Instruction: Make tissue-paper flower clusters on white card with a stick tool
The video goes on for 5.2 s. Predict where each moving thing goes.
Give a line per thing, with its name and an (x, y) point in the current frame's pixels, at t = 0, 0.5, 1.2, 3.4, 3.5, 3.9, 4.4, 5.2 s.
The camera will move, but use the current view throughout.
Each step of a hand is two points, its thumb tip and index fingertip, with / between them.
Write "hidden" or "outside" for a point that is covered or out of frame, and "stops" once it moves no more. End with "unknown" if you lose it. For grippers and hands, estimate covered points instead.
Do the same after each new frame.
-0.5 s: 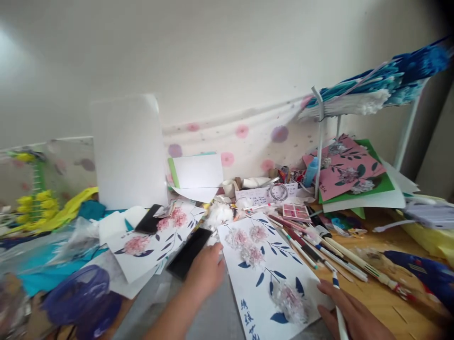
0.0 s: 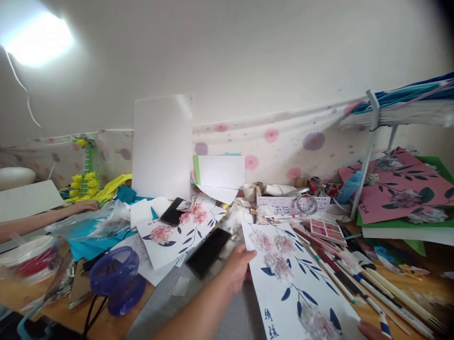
white card with pink flowers and calligraphy: (292, 281) (277, 269) (262, 227) (153, 231) stops
white marker with blue band: hidden outside (324, 256) (222, 203) (222, 204) (226, 194) (343, 213) outside
blank white card: (221, 174) (221, 174) (221, 174) (212, 176) (213, 177) (214, 174) (269, 184) (278, 302)
left hand: (255, 250)/(256, 244) (241, 240)/(246, 233) (237, 230)/(239, 226) (251, 262)/(256, 265) (249, 262)/(255, 267) (244, 258)/(251, 261) (224, 223)/(230, 224) (246, 245)/(243, 237)

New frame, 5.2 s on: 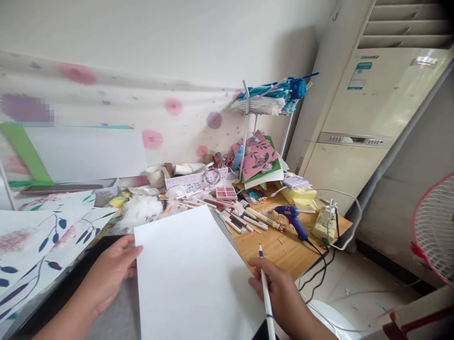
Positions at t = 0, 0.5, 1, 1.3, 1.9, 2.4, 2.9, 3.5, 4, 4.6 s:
white marker with blue band: (266, 293) (276, 294) (247, 329) (250, 331) (239, 216) (204, 228) (181, 251) (193, 242) (204, 225) (202, 249)
blank white card: (192, 279) (204, 297) (206, 315) (205, 305) (203, 271) stops
small white marker cap: hidden hidden hidden hidden hidden (209, 250) (192, 286) (185, 267) (179, 264) (177, 265)
left hand: (151, 243)/(149, 236) (159, 259)/(156, 234) (175, 277)/(182, 253) outside/(217, 289) (201, 324)/(217, 304) (188, 282)/(193, 264) (186, 262)/(192, 274) (189, 271)/(187, 287) (185, 266)/(177, 277) (183, 267)/(176, 276)
right hand: (251, 280)/(246, 270) (260, 319)/(247, 291) outside/(226, 335) outside (243, 212)/(238, 207) (199, 221)/(200, 208) (173, 259)/(166, 252) (193, 233)/(195, 233) (204, 217)/(208, 216) (209, 248)/(196, 250)

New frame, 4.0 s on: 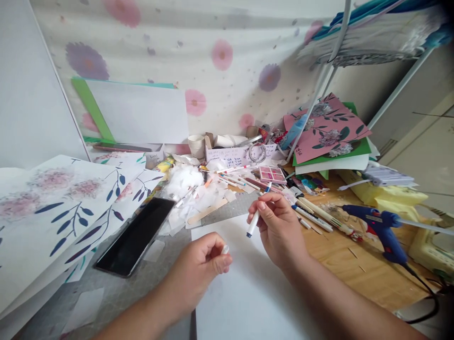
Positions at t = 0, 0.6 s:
white marker with blue band: (258, 212) (251, 239)
right hand: (259, 203)/(263, 202) (261, 240)/(244, 237)

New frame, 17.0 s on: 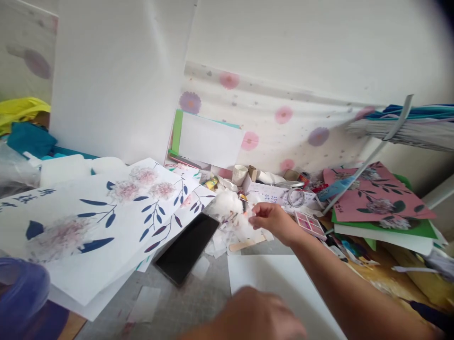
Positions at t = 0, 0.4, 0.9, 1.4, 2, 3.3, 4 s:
small white tissue square: (250, 217) (259, 256) (252, 251) (253, 249) (252, 253) (253, 257) (260, 263)
thin stick tool: hidden hidden hidden hidden hidden (335, 239) (272, 249)
white marker with green band: hidden (320, 270) (320, 270) (320, 270) (318, 261) (322, 286) hidden
left hand: outside (264, 257)/(257, 258) (263, 257)/(255, 253) (256, 253)/(248, 260) (250, 252)/(249, 261) (250, 257)/(252, 265) (256, 266)/(257, 273)
right hand: (247, 218)/(253, 219) (259, 264)/(262, 263) (259, 256)/(257, 259) (331, 257)/(329, 263) (329, 274)/(324, 277) (338, 250)/(325, 242) (270, 244)/(273, 254)

